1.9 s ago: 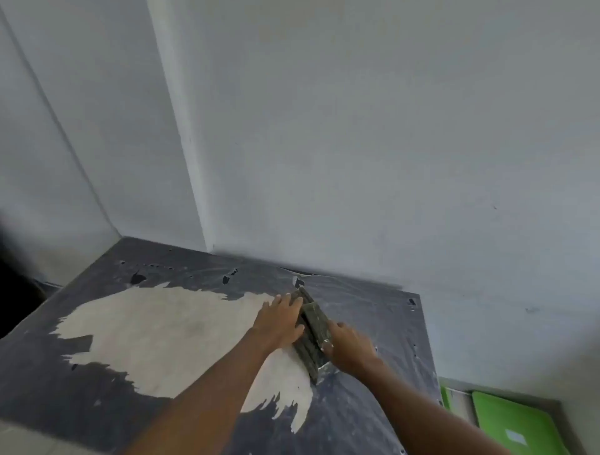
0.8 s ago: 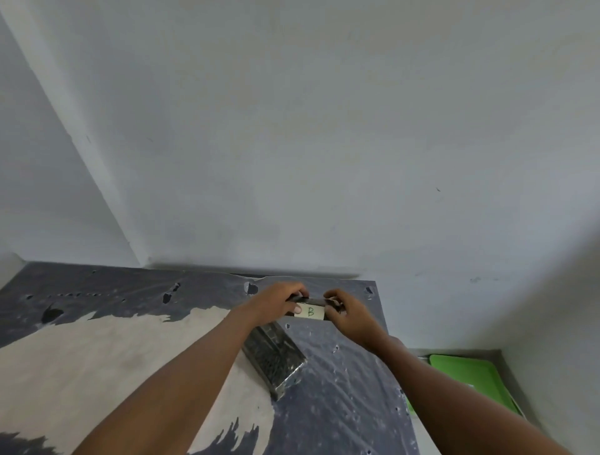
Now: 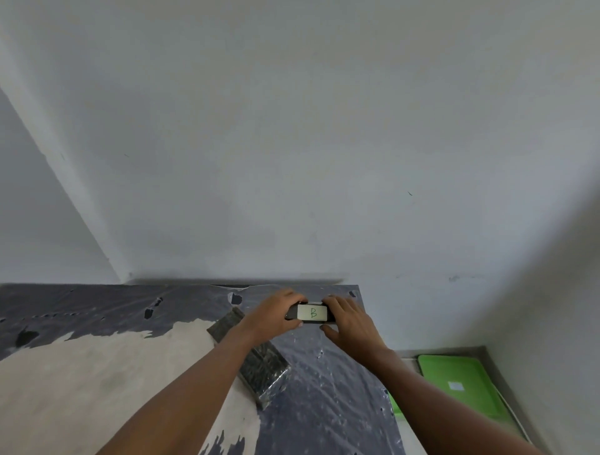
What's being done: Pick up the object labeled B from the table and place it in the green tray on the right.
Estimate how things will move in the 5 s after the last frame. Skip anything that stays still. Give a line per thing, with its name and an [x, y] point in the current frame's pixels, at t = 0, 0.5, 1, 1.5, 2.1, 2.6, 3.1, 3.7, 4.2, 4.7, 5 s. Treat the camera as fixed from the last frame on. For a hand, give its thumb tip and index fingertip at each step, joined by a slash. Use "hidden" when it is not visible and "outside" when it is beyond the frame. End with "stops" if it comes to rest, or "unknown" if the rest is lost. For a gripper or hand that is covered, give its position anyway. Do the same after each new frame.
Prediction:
small black bar labeled B: [311, 312] [366, 333] [502, 375] [535, 357] [517, 350] [479, 386] [465, 390] [448, 374] stops
left hand: [303, 322]/[307, 301] [361, 344]/[363, 323] [490, 388]/[486, 363] [525, 366]/[519, 341] [500, 354]/[491, 338] [464, 391]/[455, 375] [452, 393]/[444, 380] [439, 386]/[431, 374] [437, 384]/[431, 372] [442, 384]/[437, 372] [447, 390]/[444, 376]
right hand: [322, 326]/[324, 303] [383, 345]/[378, 325] [526, 387]/[512, 361] [554, 366]/[542, 348] [532, 356]/[521, 343] [488, 391]/[482, 379] [473, 394]/[468, 386] [458, 377]/[451, 369] [460, 375]/[454, 365] [466, 384]/[462, 370] [471, 393]/[470, 378]

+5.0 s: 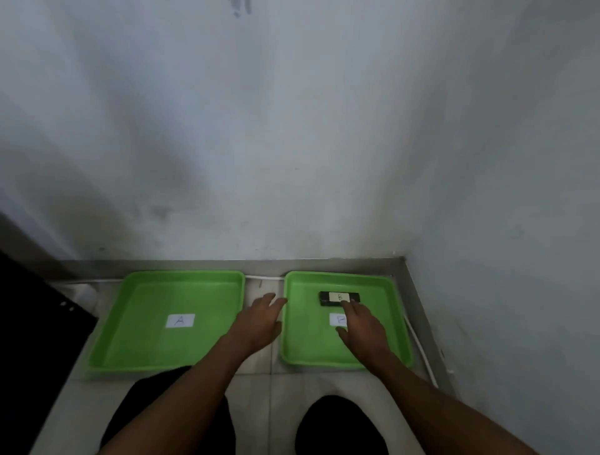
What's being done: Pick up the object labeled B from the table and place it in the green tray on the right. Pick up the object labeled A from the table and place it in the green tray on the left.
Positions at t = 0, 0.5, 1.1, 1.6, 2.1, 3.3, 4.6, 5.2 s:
left hand: [278, 320]/[284, 294] [192, 254]/[211, 208] unknown
right hand: [337, 328]/[344, 301] [303, 261]/[324, 214] unknown

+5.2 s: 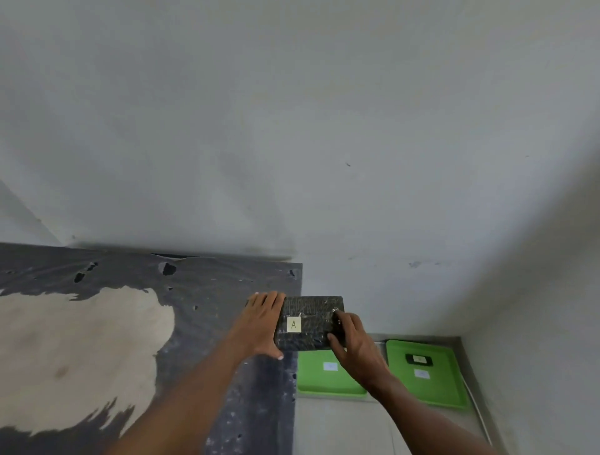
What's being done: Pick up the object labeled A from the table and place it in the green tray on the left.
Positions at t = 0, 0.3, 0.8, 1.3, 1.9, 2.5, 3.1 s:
plastic-wrapped black box labeled A: [302, 323] [358, 331] [380, 333] [373, 366] [353, 376] [338, 352] [336, 348]
left hand: [285, 359]/[281, 295] [344, 367]/[336, 300] [366, 366]/[362, 304] [364, 393]/[359, 345] [344, 397]/[344, 359] [331, 367]/[330, 335] [328, 361]/[333, 336]
right hand: [329, 337]/[335, 315] [391, 348]/[395, 324] [407, 353]/[415, 319] [397, 385]/[402, 355] [371, 397]/[377, 371] [357, 396]/[362, 374] [356, 394]/[359, 376]

